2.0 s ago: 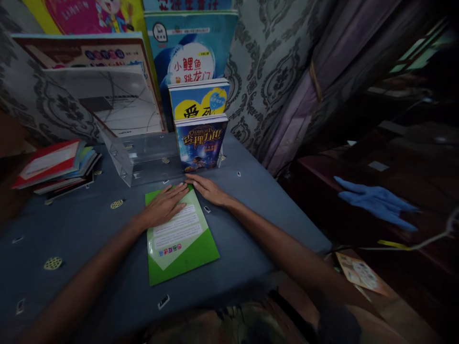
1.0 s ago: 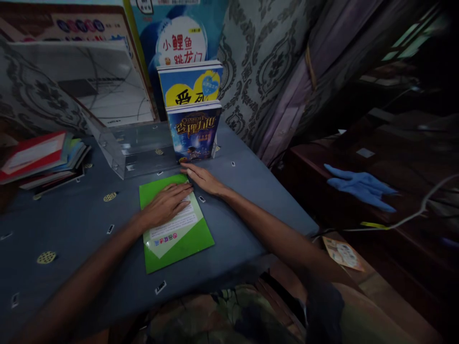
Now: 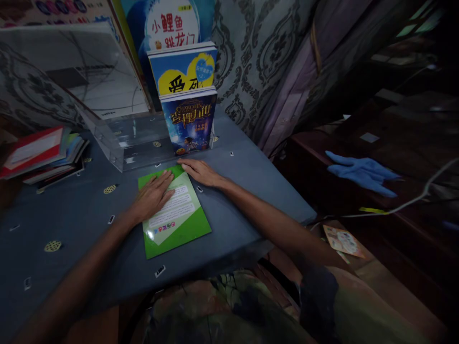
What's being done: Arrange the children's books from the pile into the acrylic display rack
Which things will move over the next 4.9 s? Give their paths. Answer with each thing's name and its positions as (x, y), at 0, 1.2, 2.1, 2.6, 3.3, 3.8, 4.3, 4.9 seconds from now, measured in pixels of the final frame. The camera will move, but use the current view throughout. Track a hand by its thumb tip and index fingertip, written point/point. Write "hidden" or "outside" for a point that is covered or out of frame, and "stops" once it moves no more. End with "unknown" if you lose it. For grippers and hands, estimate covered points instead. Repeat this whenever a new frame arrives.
green picture book: (172, 208) (172, 208) (172, 208) (172, 208) (172, 208) (172, 208) (171, 208) (174, 240)
left hand: (173, 190)/(175, 176) (201, 248)/(218, 229) (136, 164)/(152, 162) (136, 167)/(152, 163) (161, 189)/(165, 174) (162, 190)/(165, 174) (180, 190)/(187, 177) (178, 199)/(184, 183)
right hand: (180, 165)/(174, 162) (183, 172)/(174, 164) (146, 193)/(140, 187) (146, 226)/(136, 220) (145, 280)/(135, 249) (186, 252)/(174, 221) (191, 254)/(180, 223) (211, 271)/(187, 265)

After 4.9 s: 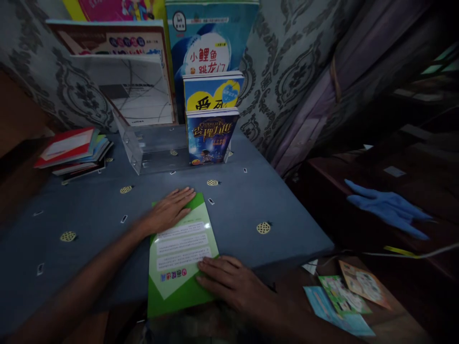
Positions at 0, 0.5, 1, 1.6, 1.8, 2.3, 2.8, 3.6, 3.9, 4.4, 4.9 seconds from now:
green picture book: (182, 249) (185, 267) (176, 183) (186, 206) stops
left hand: (191, 208)/(197, 193) (188, 213)/(198, 201) (143, 178)/(168, 178) (159, 192)/(161, 188) (162, 193)/(165, 185) (165, 190)/(166, 180) (181, 187)/(182, 177) (193, 184)/(199, 175) (172, 186)/(175, 176) stops
right hand: (216, 289)/(194, 278) (208, 240)/(194, 231) (199, 183)/(202, 193) (202, 198)/(210, 203) (203, 198)/(208, 196) (199, 197)/(195, 189) (199, 197)/(195, 189) (198, 196)/(195, 185) (195, 179)/(192, 170) (197, 182)/(192, 173) (202, 213)/(192, 198)

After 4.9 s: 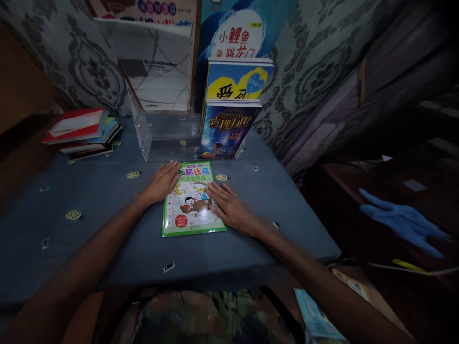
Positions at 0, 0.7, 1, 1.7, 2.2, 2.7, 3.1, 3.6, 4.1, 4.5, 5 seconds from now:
green picture book: (192, 196) (192, 196) (192, 196) (192, 196) (192, 196) (194, 201) (198, 197) (182, 198) (182, 197) (185, 200) (179, 205)
left hand: (178, 176)/(181, 166) (172, 164)/(177, 162) (173, 166)/(179, 163) (176, 170)/(179, 164) (173, 170)/(171, 161) (173, 170)/(176, 171) (178, 160)/(185, 165) (176, 169)/(168, 160) (210, 196)/(201, 186) (203, 184)/(198, 186) (172, 181)/(164, 170)
right hand: (209, 206)/(200, 189) (169, 190)/(163, 175) (156, 240)/(152, 212) (190, 192)/(193, 174) (196, 181)/(201, 168) (196, 184)/(200, 170) (201, 174)/(200, 162) (210, 171)/(212, 159) (215, 171)/(214, 162) (211, 169)/(209, 163) (195, 191)/(197, 190)

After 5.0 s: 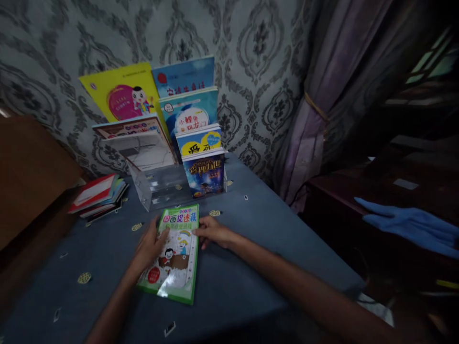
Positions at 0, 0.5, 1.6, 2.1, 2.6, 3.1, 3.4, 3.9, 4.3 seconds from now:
green picture book: (174, 250) (156, 231) (150, 216) (117, 142) (129, 137) (142, 143) stops
left hand: (167, 227)/(161, 217) (118, 206)/(137, 200) (135, 227)/(134, 204) (108, 151)/(98, 140) (122, 146)/(112, 132) (129, 147)/(120, 140) (128, 147)/(123, 143) stops
right hand: (186, 234)/(190, 232) (170, 220)/(165, 219) (167, 212)/(163, 207) (144, 137)/(141, 137) (151, 134)/(144, 129) (160, 136)/(158, 136) (159, 134)/(153, 115) (160, 133)/(155, 118) (164, 136)/(153, 124)

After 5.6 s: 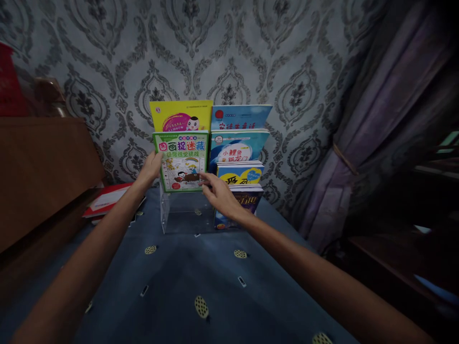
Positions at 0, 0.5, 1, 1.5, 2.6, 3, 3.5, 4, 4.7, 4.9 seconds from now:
red thin book: (107, 200) (107, 200) (107, 200) (107, 200) (109, 203) (108, 233) (141, 295) (195, 294) stops
left hand: (161, 154)/(166, 156) (161, 155)/(165, 156) (160, 157)/(162, 154) (143, 173)/(143, 166) (111, 215)/(115, 212) (112, 253)/(118, 246) (151, 329)/(161, 304) (227, 341)/(223, 316) (170, 258)/(172, 238) (170, 258)/(171, 240)
right hand: (203, 186)/(194, 173) (204, 225)/(197, 214) (200, 241)/(194, 230) (199, 246)/(195, 239) (199, 247)/(193, 244) (199, 249)/(192, 247) (201, 252)/(192, 249) (219, 251)/(210, 243) (176, 265)/(164, 254) (189, 258)/(181, 244)

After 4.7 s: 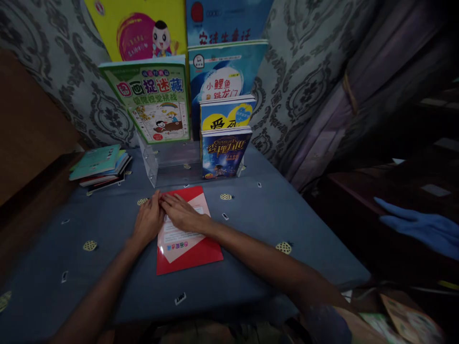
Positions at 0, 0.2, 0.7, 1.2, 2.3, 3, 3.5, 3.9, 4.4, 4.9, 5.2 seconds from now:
red thin book: (186, 227) (186, 227) (186, 227) (186, 227) (186, 227) (186, 227) (186, 227) (186, 227) (189, 228) (182, 213) (175, 207)
left hand: (162, 206)/(161, 190) (162, 206)/(162, 192) (163, 206)/(166, 196) (184, 202)/(186, 192) (202, 238)/(216, 232) (190, 264)/(208, 256) (162, 299)/(166, 269) (209, 289)/(207, 256) (206, 285)/(209, 262) (168, 243)/(167, 228) (163, 233)/(160, 218)
right hand: (168, 211)/(155, 204) (180, 204)/(172, 194) (199, 197)/(192, 189) (201, 196)/(193, 188) (202, 196)/(193, 188) (200, 197)/(194, 189) (200, 197)/(193, 190) (200, 197)/(192, 190) (216, 203)/(213, 198) (220, 240)/(212, 231) (212, 238)/(204, 224)

